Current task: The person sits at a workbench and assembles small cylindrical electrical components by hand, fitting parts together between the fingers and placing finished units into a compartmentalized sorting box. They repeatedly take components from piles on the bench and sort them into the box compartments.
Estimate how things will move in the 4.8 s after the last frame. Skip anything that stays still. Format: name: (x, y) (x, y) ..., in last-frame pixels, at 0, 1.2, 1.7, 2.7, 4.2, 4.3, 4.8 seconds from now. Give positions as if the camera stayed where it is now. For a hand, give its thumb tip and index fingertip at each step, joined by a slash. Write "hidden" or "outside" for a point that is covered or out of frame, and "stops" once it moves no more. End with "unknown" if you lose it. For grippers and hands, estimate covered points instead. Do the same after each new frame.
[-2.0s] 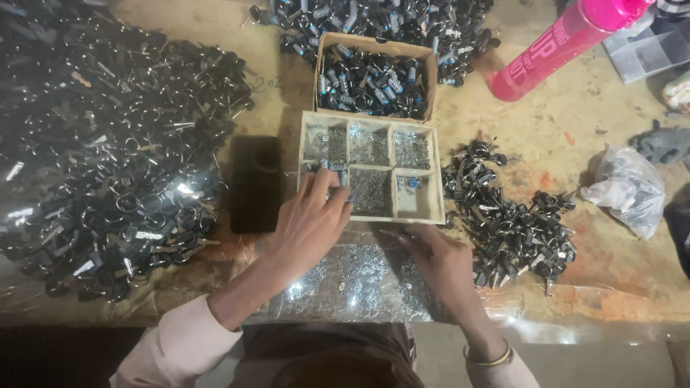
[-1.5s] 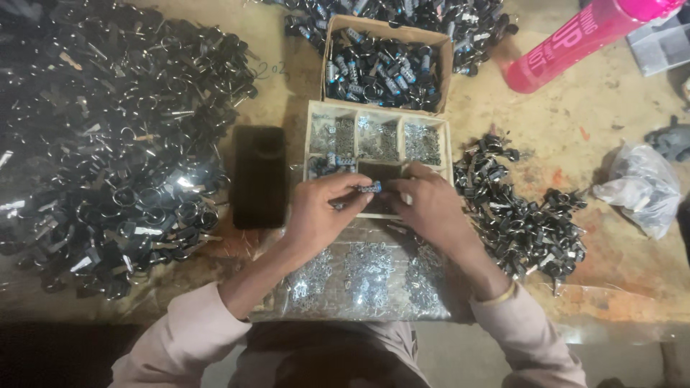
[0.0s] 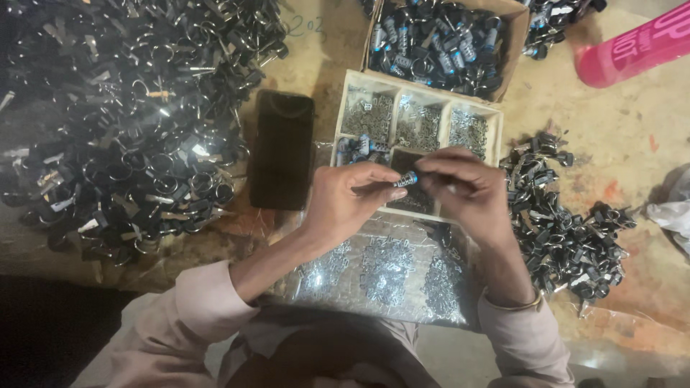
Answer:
grey lock cylinder with blue cap: (405, 180) (389, 186) (397, 181) (391, 189) (399, 184) stops
right hand: (423, 187)/(420, 166) (403, 191)/(400, 180) (416, 173)/(422, 171) (400, 185)/(403, 177) (415, 172)/(416, 164) (416, 172)/(419, 164) (419, 174)/(420, 168)

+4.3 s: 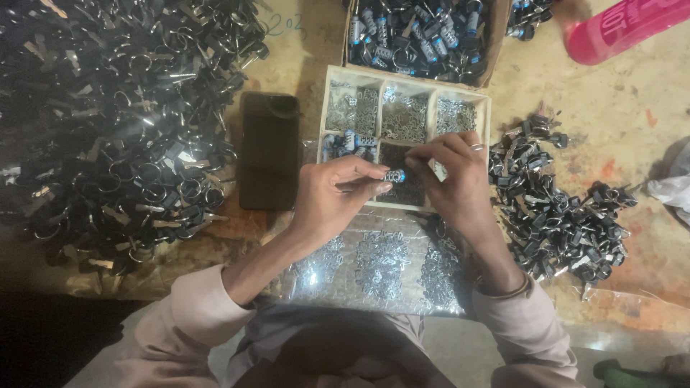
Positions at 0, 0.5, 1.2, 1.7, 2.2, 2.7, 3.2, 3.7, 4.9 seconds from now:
grey lock cylinder with blue cap: (394, 176) (394, 177) (391, 177) (391, 176) (394, 172) (392, 173) (388, 172) (394, 164) (350, 304)
left hand: (382, 185)/(382, 174) (383, 186)/(383, 174) (385, 186)/(383, 175) (385, 184)/(384, 172) (384, 182)/(382, 173) (383, 184)/(381, 173) (383, 181)/(381, 170) (385, 175)/(381, 164) (342, 313)/(338, 295)
right hand: (410, 162)/(413, 153) (414, 163)/(414, 157) (401, 178)/(396, 170) (404, 178)/(397, 167) (410, 163)/(417, 159) (404, 170)/(396, 164) (400, 177)/(398, 159) (416, 186)/(412, 174) (393, 315)/(401, 293)

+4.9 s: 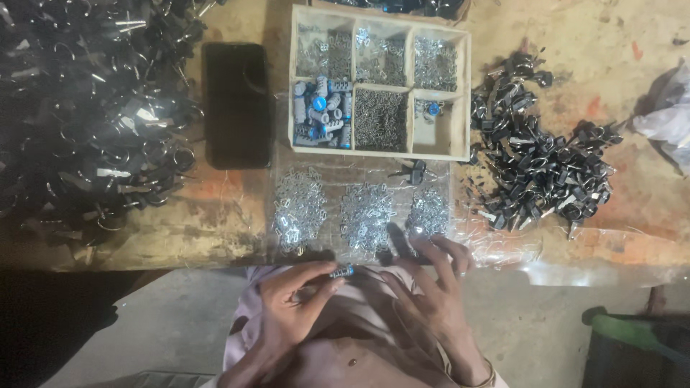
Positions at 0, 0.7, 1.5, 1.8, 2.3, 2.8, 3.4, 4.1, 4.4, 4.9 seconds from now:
grey lock cylinder with blue cap: (342, 273) (350, 263) (355, 265) (346, 263) (345, 257) (352, 256) (311, 258) (344, 257) (348, 257) (357, 266)
left hand: (335, 283)/(329, 265) (344, 273)/(339, 258) (348, 276)/(345, 264) (342, 273)/(336, 260) (341, 269)/(335, 256) (339, 270)/(340, 255) (311, 270)/(303, 259) (338, 270)/(331, 258) (341, 269)/(336, 255) (346, 279)/(344, 268)
right hand: (386, 280)/(393, 258) (395, 279)/(390, 279) (379, 271)/(379, 253) (390, 276)/(405, 248) (377, 268)/(375, 260) (360, 269)/(373, 256) (334, 272)/(331, 243) (367, 257)/(365, 247) (362, 267)/(370, 254) (365, 279)/(364, 270)

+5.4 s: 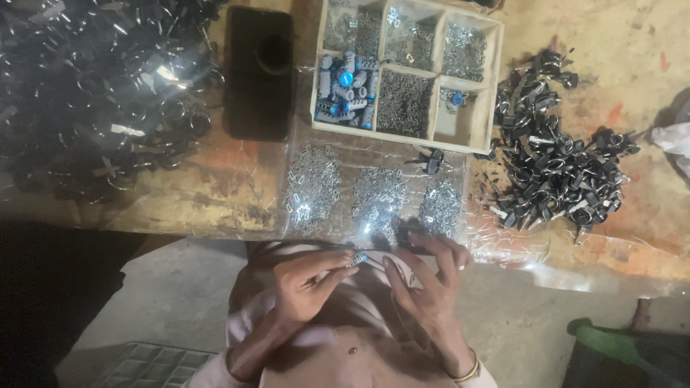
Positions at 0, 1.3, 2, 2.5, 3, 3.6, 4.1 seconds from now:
grey lock cylinder with blue cap: (357, 259) (355, 244) (283, 244) (347, 246) (355, 243) stops
left hand: (346, 268)/(344, 258) (346, 255)/(344, 241) (285, 255)/(270, 246) (337, 256)/(333, 245) (351, 255)/(344, 241) stops
right hand: (389, 263)/(396, 251) (365, 256)/(375, 247) (326, 251)/(313, 233) (406, 234)/(402, 227) (401, 244)/(394, 232) (401, 245)/(397, 235) (394, 246)/(392, 233)

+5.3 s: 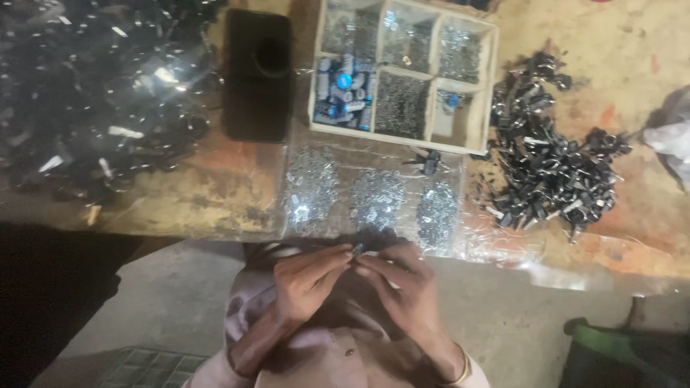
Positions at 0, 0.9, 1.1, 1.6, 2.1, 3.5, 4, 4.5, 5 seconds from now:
grey lock cylinder with blue cap: (356, 251) (352, 244) (354, 241) (363, 263) (344, 252) hidden hidden hidden hidden
black-headed keys on a ring: (428, 163) (428, 163) (428, 163) (428, 163) (444, 178) hidden hidden hidden hidden
black-headed keys on a ring: hidden hidden hidden hidden hidden hidden (537, 196) (487, 159) (431, 169)
left hand: (345, 263)/(346, 253) (343, 252)/(340, 238) (339, 255)/(341, 239) (351, 272)/(356, 263) (334, 257)/(339, 245) (293, 189)/(250, 129) (269, 155)/(241, 113) (268, 175)/(247, 191) (342, 136)/(325, 130)
right hand: (365, 270)/(368, 254) (367, 256)/(366, 244) (361, 256)/(369, 241) (363, 278)/(371, 259) (434, 187)/(445, 175) (548, 170)/(565, 159) (512, 189)/(532, 170) (486, 164)/(492, 158) (429, 178)/(439, 172)

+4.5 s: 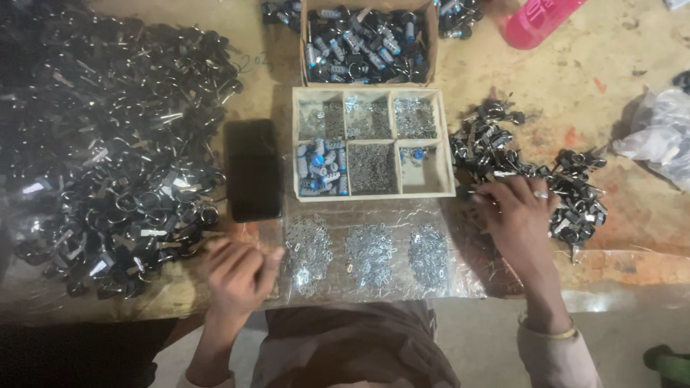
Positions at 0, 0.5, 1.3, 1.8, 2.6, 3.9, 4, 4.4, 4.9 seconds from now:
black-headed keys on a ring: (474, 197) (423, 216) (406, 223) stops
grey lock cylinder with blue cap: hidden hidden hidden hidden (343, 180) (376, 184) (376, 183) (380, 183) (382, 184)
left hand: (280, 246)/(263, 264) (337, 202)/(322, 199) (268, 181)/(237, 150) (286, 185)/(267, 161) (348, 178)/(343, 173) (375, 194)/(370, 176) (375, 194)/(370, 178) (379, 194)/(374, 179) (382, 192)/(378, 177)
right hand: (480, 200)/(484, 193) (428, 222)/(436, 215) (403, 198)/(412, 159) (364, 179)/(360, 153) (362, 188)/(362, 172) (392, 184)/(383, 175) (392, 184)/(383, 175) (395, 182)/(388, 172) (398, 186)/(392, 174)

